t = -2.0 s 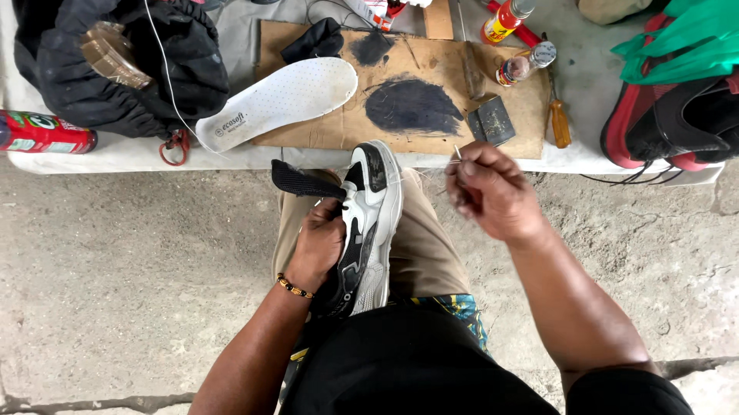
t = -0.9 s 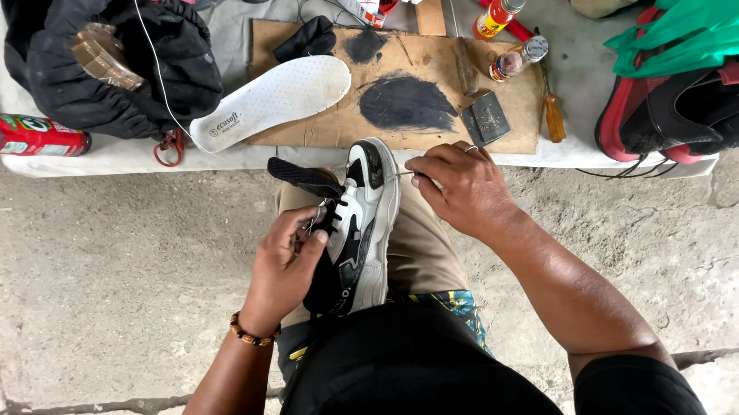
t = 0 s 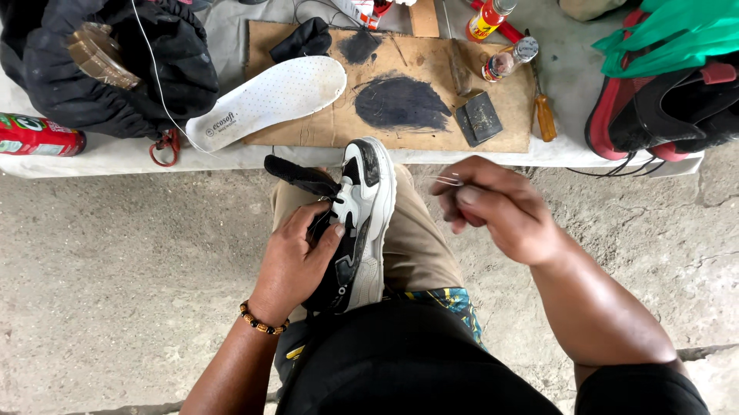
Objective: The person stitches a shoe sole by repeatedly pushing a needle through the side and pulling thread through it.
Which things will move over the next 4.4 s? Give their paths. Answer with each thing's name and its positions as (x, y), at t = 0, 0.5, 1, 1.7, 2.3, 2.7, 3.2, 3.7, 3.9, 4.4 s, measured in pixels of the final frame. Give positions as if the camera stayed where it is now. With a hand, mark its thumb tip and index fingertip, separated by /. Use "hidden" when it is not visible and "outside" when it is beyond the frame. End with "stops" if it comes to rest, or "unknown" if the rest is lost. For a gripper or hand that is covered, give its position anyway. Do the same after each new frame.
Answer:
stitching awl with red and black handle: (460, 194) (722, 326) (413, 187) (409, 188) (434, 191) (414, 198) (415, 197) (406, 191) (403, 187) (402, 184)
white stitching thread: (443, 181) (419, 176) (399, 173) (398, 183) hidden hidden hidden hidden hidden hidden
left hand: (341, 226)/(329, 205) (337, 230)/(327, 207) (341, 228)/(332, 210) (324, 237)/(313, 256) (374, 209)/(354, 200) (372, 212)/(363, 201) (377, 211)/(367, 200) (383, 203)/(361, 214) (379, 205)/(368, 213) (358, 209)/(350, 211)
right hand: (469, 197)/(438, 188) outside/(646, 314) (403, 191)/(403, 171) (372, 195)/(410, 188) (432, 189)/(419, 167) (409, 199)/(397, 181) (411, 196)/(396, 184) (406, 190)/(396, 188) (403, 191)/(400, 190) (402, 190)/(402, 183)

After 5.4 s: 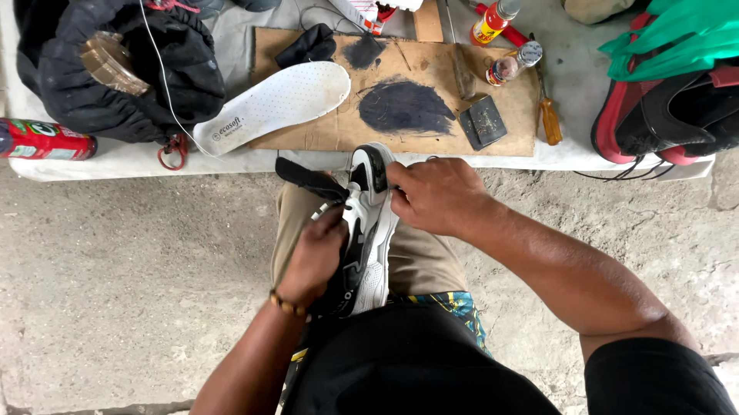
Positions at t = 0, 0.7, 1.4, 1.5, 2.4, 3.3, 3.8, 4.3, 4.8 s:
stitching awl with red and black handle: (397, 190) (430, 178) (421, 186) (425, 183) (472, 202) (427, 189) (634, 219) (430, 191) (434, 193)
white stitching thread: hidden (410, 176) (319, 240) (314, 245) (327, 224) (395, 188) (593, 156) (417, 176) (404, 183)
left hand: (347, 225)/(351, 211) (352, 222)/(364, 194) (282, 268)/(302, 266) (282, 272)/(303, 265) (341, 236)/(331, 221) (342, 234)/(332, 219) (343, 235)/(335, 219) (346, 237)/(334, 215) (349, 233)/(342, 210)
right hand: (393, 194)/(405, 187) (397, 197)/(440, 175) (415, 194)/(409, 189) (415, 190)/(412, 174) (456, 214)/(447, 199) (418, 191)/(412, 182) (720, 236)/(639, 183) (417, 194)/(408, 169) (403, 196)/(415, 172)

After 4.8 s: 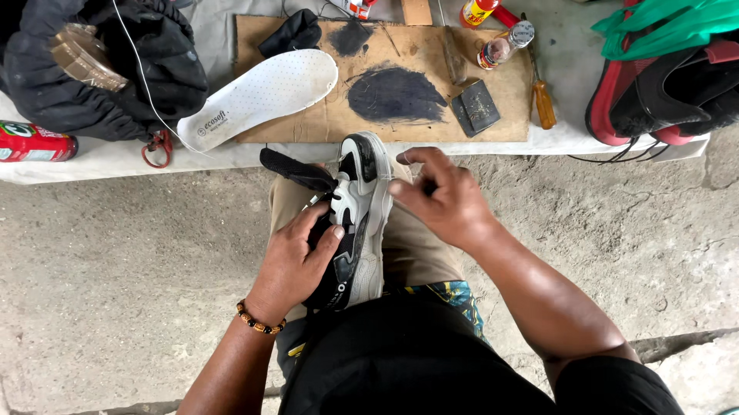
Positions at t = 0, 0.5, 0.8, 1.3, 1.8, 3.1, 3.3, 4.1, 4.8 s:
stitching awl with red and black handle: (425, 184) (405, 185) (407, 187) (423, 190) (412, 197) (398, 187) (394, 186) stops
white stitching thread: (395, 175) (306, 217) (313, 225) hidden hidden hidden hidden hidden (301, 223)
left hand: (340, 228)/(333, 205) (309, 228)/(291, 259) (292, 236)/(277, 265) (371, 208)/(365, 202) (368, 210)/(358, 204) (372, 208)/(362, 202) (371, 206)/(359, 204) (370, 205)/(361, 201) (268, 243)/(279, 241)
right hand: (394, 188)/(406, 163) (373, 190)/(408, 188) (378, 193)/(409, 191) (412, 196)/(406, 171) (402, 200)/(391, 181) (398, 189)/(388, 187) (398, 189)/(391, 190) (390, 186)/(387, 181) (392, 193)/(395, 184)

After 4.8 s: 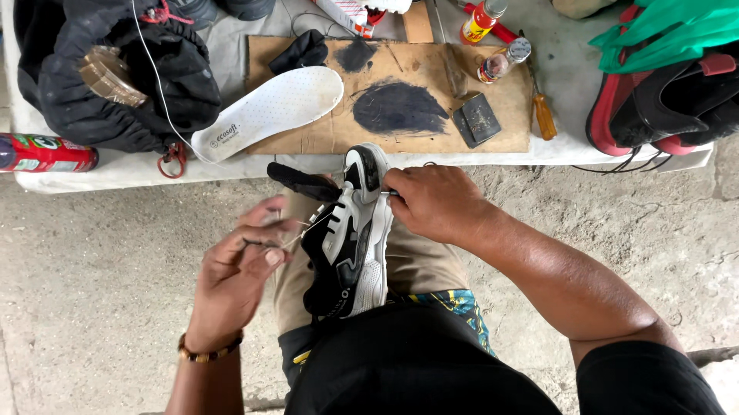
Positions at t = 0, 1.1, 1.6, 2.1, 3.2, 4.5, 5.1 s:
stitching awl with red and black handle: (390, 194) (401, 190) (416, 194) (412, 192) (471, 213) (437, 216) (413, 197)
white stitching thread: (305, 227) hidden (404, 177) (316, 238) (439, 184) (392, 206) (399, 192)
left hand: (274, 246)/(284, 243) (348, 224)/(362, 203) (340, 227)/(353, 210) (285, 261)/(306, 254) (331, 234)/(327, 226) (337, 231)/(336, 203) (331, 231)/(319, 234)
right hand: (394, 200)/(397, 191) (386, 199)/(412, 186) (413, 191)/(406, 189) (412, 202)/(403, 195) (475, 198)/(446, 192) (433, 186)/(398, 176) (376, 204)/(411, 195)

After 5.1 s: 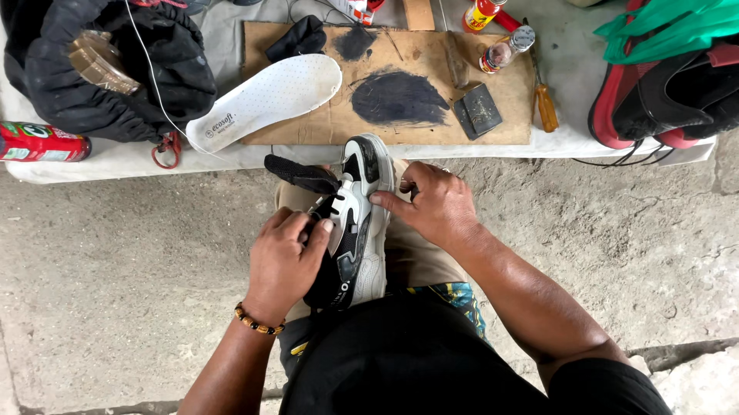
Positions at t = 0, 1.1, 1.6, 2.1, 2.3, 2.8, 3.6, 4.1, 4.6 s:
stitching awl with red and black handle: (411, 190) (414, 202) (413, 203) (410, 202) (402, 198) (394, 191) (392, 190) (386, 186) (387, 192)
white stitching thread: (397, 184) hidden hidden hidden hidden hidden (308, 223) hidden hidden
left hand: (328, 224)/(316, 227) (370, 208)/(361, 202) (367, 211)/(360, 204) (370, 206)/(363, 199) (369, 206)/(363, 199) (368, 206)/(362, 200) (282, 239)/(284, 234) (336, 220)/(345, 201) (348, 217)/(360, 190)
right hand: (374, 197)/(410, 188) (404, 204)/(393, 181) (407, 203)/(393, 186) (404, 198)/(391, 188) (402, 195)/(394, 193) (394, 197)/(395, 192) (396, 196)/(398, 188) (383, 192)/(393, 186) (386, 198)/(392, 184)

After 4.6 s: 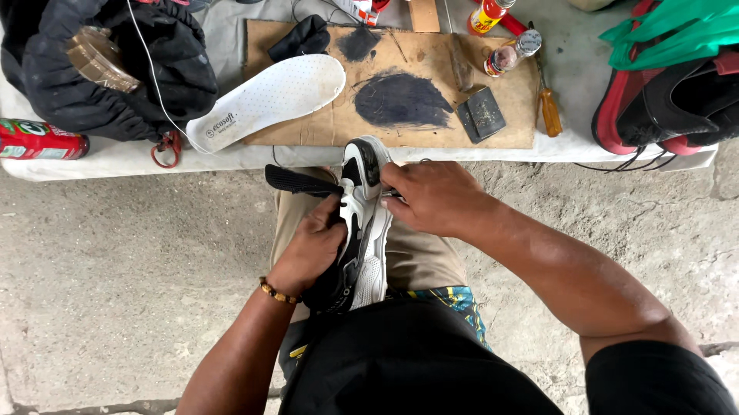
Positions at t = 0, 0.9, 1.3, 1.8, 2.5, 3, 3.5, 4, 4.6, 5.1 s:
stitching awl with red and black handle: (390, 196) (442, 194) (416, 195) (414, 189) (528, 225) (534, 216) (437, 216) (410, 195) (440, 193) (419, 208)
white stitching thread: hidden (407, 189) (321, 240) (311, 232) (456, 191) (449, 191) (391, 206) (398, 196) (310, 207) hidden
left hand: (350, 220)/(363, 193) (344, 229)/(355, 205) (283, 270)/(304, 253) (290, 249)/(300, 248) (337, 227)/(328, 212) (340, 228)/(330, 205) (350, 225)/(336, 202) (338, 220)/(318, 216) (319, 225)/(301, 216) (377, 213)/(368, 206)
right hand: (389, 201)/(395, 188) (442, 190)/(436, 193) (411, 202)/(405, 194) (411, 191)/(403, 183) (546, 223)/(517, 200) (529, 212)/(509, 182) (421, 194)/(414, 211) (374, 200)/(409, 188) (405, 192)/(413, 182) (410, 212)/(398, 186)

